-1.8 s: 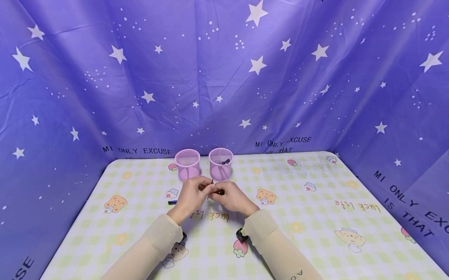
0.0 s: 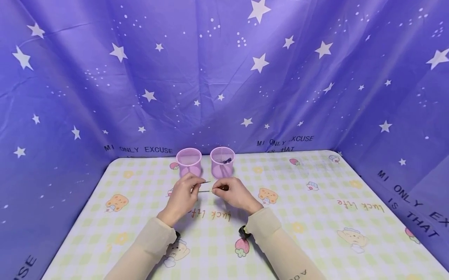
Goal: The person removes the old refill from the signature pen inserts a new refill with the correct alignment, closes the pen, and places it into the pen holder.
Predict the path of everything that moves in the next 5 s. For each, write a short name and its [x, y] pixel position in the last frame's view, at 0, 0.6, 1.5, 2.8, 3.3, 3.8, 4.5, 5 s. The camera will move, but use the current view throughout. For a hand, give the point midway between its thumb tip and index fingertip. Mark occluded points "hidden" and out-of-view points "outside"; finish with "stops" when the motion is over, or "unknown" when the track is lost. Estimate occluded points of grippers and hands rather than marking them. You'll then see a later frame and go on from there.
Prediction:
thin pen refill: [201, 183] [204, 187] [205, 192] stops
left hand: [207, 184] [208, 188] [209, 192] [214, 194] [213, 196] [207, 195] stops

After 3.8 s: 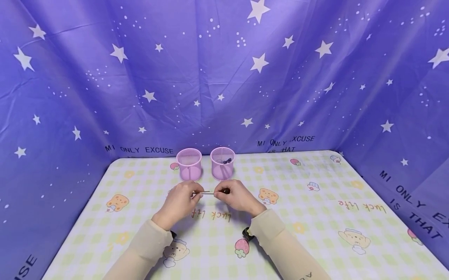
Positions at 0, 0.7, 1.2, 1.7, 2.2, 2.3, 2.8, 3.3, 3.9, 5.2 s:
black pen grip section: [224, 191] [224, 191] [223, 192] [222, 193] [222, 193] [221, 193] [221, 194] [220, 195] stops

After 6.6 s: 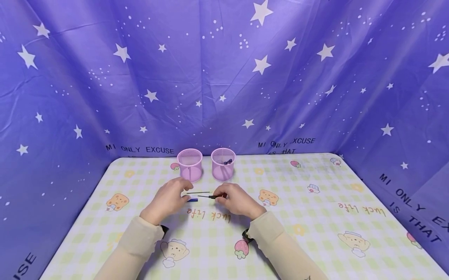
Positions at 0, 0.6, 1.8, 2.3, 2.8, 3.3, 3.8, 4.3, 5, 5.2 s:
blue pen barrel: [191, 201] [191, 201] [187, 201] [188, 203] [188, 197] [190, 191] stops
left hand: [196, 194] [191, 197] [190, 204] [188, 205] [190, 199] [193, 193] stops

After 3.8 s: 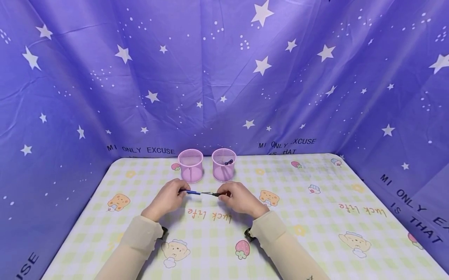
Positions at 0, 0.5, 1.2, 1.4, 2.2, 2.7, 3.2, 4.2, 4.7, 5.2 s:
blue pen barrel: [189, 191] [188, 190] [189, 191] [189, 191] [193, 193] [196, 195] [198, 196] [201, 197] stops
left hand: [191, 193] [191, 192] [191, 192] [191, 193] [196, 194] [198, 195] [200, 196] [203, 200] stops

